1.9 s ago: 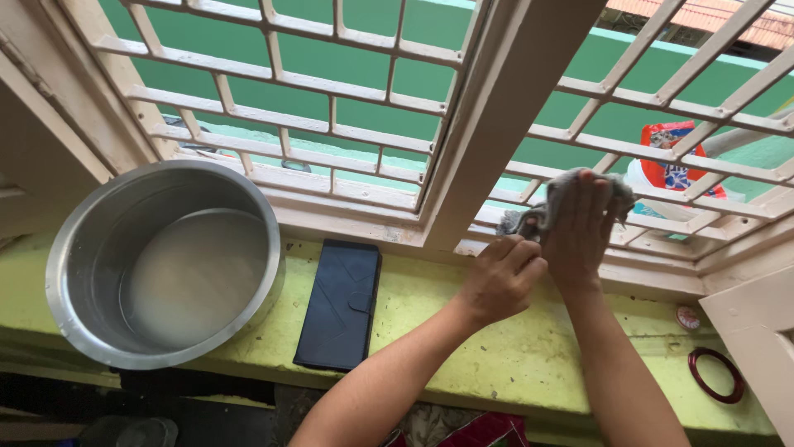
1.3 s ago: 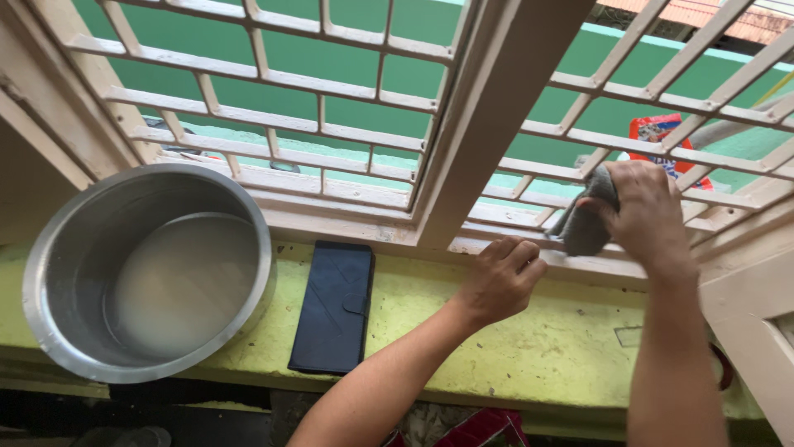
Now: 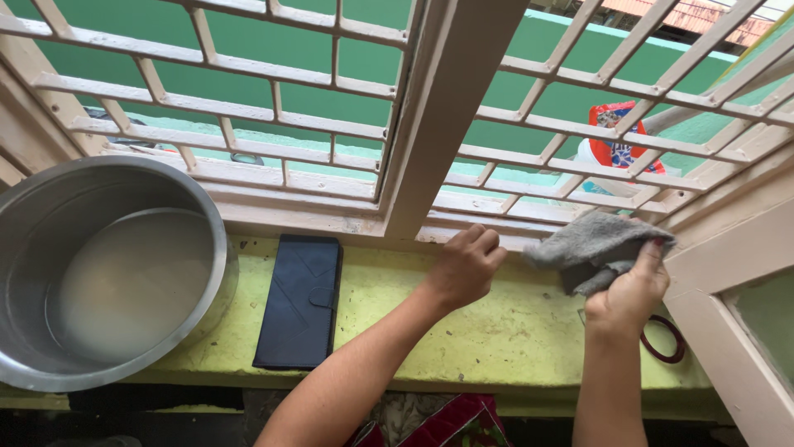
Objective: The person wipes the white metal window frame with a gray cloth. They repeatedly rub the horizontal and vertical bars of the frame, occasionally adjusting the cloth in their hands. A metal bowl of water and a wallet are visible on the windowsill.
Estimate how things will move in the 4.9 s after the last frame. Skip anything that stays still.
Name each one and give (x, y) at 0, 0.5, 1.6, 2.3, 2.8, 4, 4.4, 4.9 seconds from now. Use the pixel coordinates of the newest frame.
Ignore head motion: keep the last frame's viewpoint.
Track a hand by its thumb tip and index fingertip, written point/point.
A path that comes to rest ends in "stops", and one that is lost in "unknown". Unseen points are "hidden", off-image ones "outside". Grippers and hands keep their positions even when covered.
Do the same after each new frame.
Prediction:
gray cloth: (598, 246) (512, 205) (480, 260) (513, 198) (493, 206) (488, 210) (508, 214) (489, 197)
left hand: (484, 257)/(489, 260) (484, 257)/(496, 233) (499, 235)/(500, 223) (478, 229)/(471, 197) (481, 237)/(485, 225) (473, 232)/(478, 222) (477, 235)/(480, 230) (484, 237)/(487, 235)
right hand: (663, 234)/(640, 220) (517, 198)/(538, 192) (519, 256)/(528, 225) (520, 201)/(531, 192) (481, 209)/(506, 175) (467, 200)/(492, 175) (502, 196)/(516, 168) (469, 211)/(486, 186)

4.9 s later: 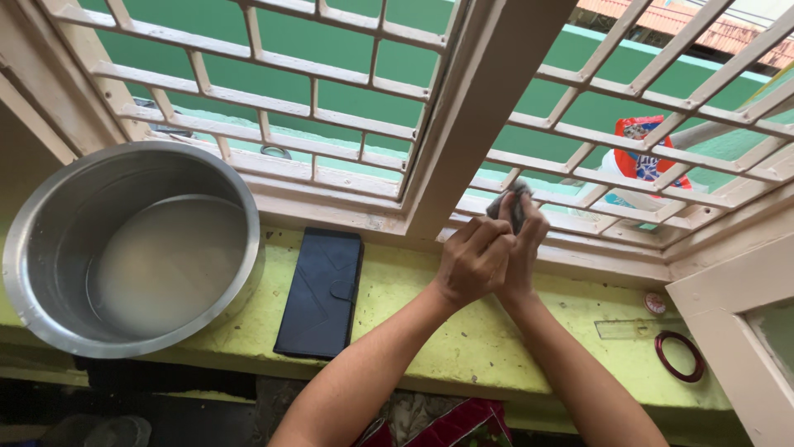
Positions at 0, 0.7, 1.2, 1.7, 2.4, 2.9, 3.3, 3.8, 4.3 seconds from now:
gray cloth: (511, 204) (484, 164) (574, 222) (643, 232) (520, 231) (697, 209) (636, 197) (644, 243) outside
left hand: (506, 243)/(509, 240) (505, 243)/(511, 230) (490, 240)/(506, 228) (496, 246)/(505, 238) (493, 245)/(502, 238) (500, 248)/(504, 248) (506, 252)/(509, 251) (502, 257)/(506, 256) (502, 259)/(509, 255)
right hand: (490, 216)/(510, 192) (455, 192)/(475, 161) (572, 230)/(577, 210) (655, 230)/(688, 224) (518, 246)/(526, 223) (721, 212)/(761, 198) (615, 215)/(642, 192) (677, 241)/(698, 235) outside

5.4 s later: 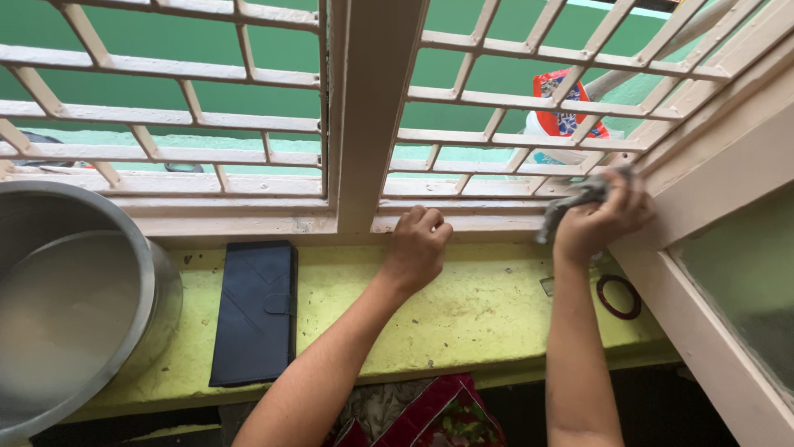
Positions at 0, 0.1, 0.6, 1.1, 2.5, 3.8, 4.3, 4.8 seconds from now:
gray cloth: (581, 199) (583, 193) (561, 194) (501, 198) (431, 214) (386, 210) (407, 217) (421, 212)
left hand: (436, 238)/(442, 236) (435, 238)/(442, 237) (438, 242)/(445, 240) (435, 239)/(441, 238) (455, 298)/(449, 295) (458, 276)/(443, 283) (457, 264)/(454, 264) (462, 266)/(455, 269)
right hand: (597, 200)/(603, 178) (599, 206)/(623, 166) (565, 193)/(593, 176) (507, 201)/(505, 185) (423, 242)/(420, 216) (379, 176)/(394, 198) (395, 250)/(374, 225) (398, 252)/(380, 215)

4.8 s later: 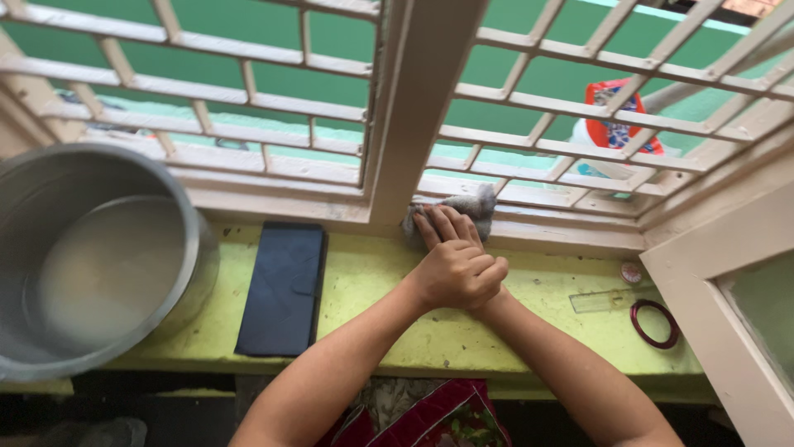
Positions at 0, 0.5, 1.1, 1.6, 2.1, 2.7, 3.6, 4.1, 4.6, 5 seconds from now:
gray cloth: (459, 211) (554, 238) (574, 229) (538, 241) (593, 213) (549, 228) (502, 245) (520, 234) (573, 246) (585, 222)
left hand: (496, 268)/(489, 270) (497, 272)/(498, 271) (500, 269)/(498, 272) (497, 272)/(496, 274) (498, 275)/(496, 276) (502, 271)/(492, 280) (483, 238)/(478, 234) (482, 243)/(476, 242) (484, 249)/(479, 252) (481, 251)/(476, 261)
right hand: (432, 248)/(419, 210) (546, 236)/(559, 218) (585, 212)/(619, 214) (536, 241)/(560, 226) (564, 211)/(614, 198) (512, 243)/(559, 204) (522, 232)/(534, 209) (470, 255)/(508, 216) (590, 229)/(613, 209) (562, 220)/(604, 206)

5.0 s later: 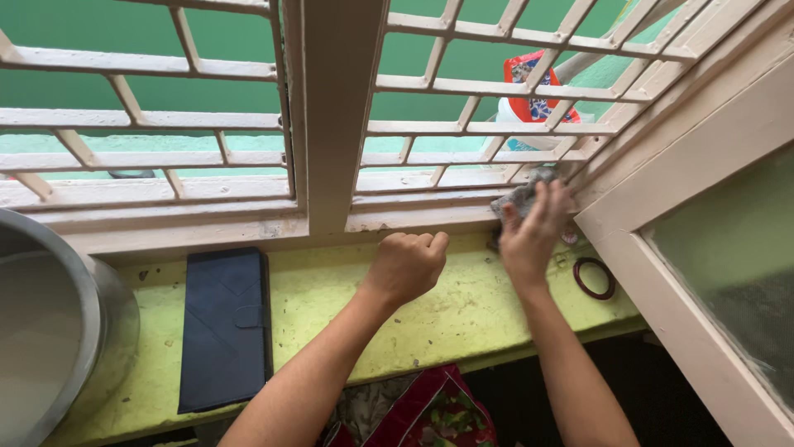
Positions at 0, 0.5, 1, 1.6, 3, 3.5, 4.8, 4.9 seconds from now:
gray cloth: (524, 201) (532, 187) (532, 199) (505, 201) (613, 147) (564, 190) (496, 201) (524, 198)
left hand: (430, 247)/(427, 259) (432, 251)/(428, 262) (429, 252)/(426, 266) (434, 255)/(428, 266) (430, 260)/(423, 275) stops
right hand: (503, 203)/(538, 183) (519, 183)/(536, 165) (494, 197)/(540, 183) (455, 208)/(495, 184) (572, 152)/(614, 132) (534, 209)/(536, 211) (467, 206)/(513, 208) (490, 197)/(535, 201)

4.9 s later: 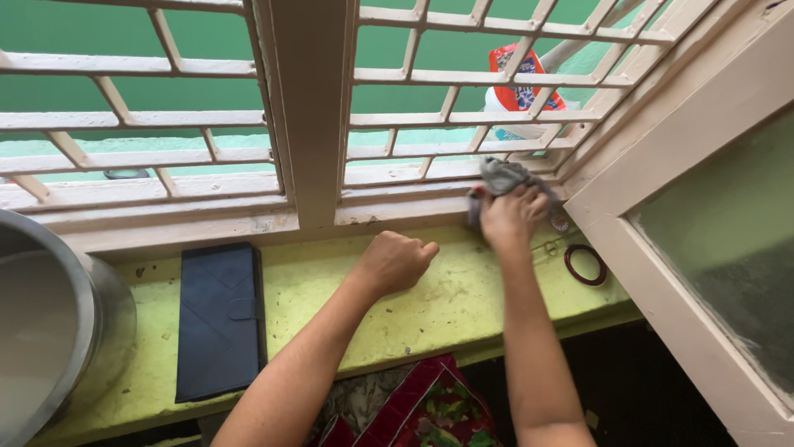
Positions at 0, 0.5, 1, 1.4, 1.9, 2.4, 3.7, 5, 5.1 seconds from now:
gray cloth: (511, 184) (517, 169) (465, 198) (510, 188) (482, 199) (496, 189) (508, 191) (515, 190) (513, 187)
right hand: (476, 184)/(523, 187) (498, 165)/(539, 168) (431, 213)/(468, 199) (494, 171)/(539, 176) (468, 194)/(505, 174) (494, 175)/(530, 163) (510, 174)/(551, 173) (515, 164)/(544, 194) (511, 169)/(536, 198)

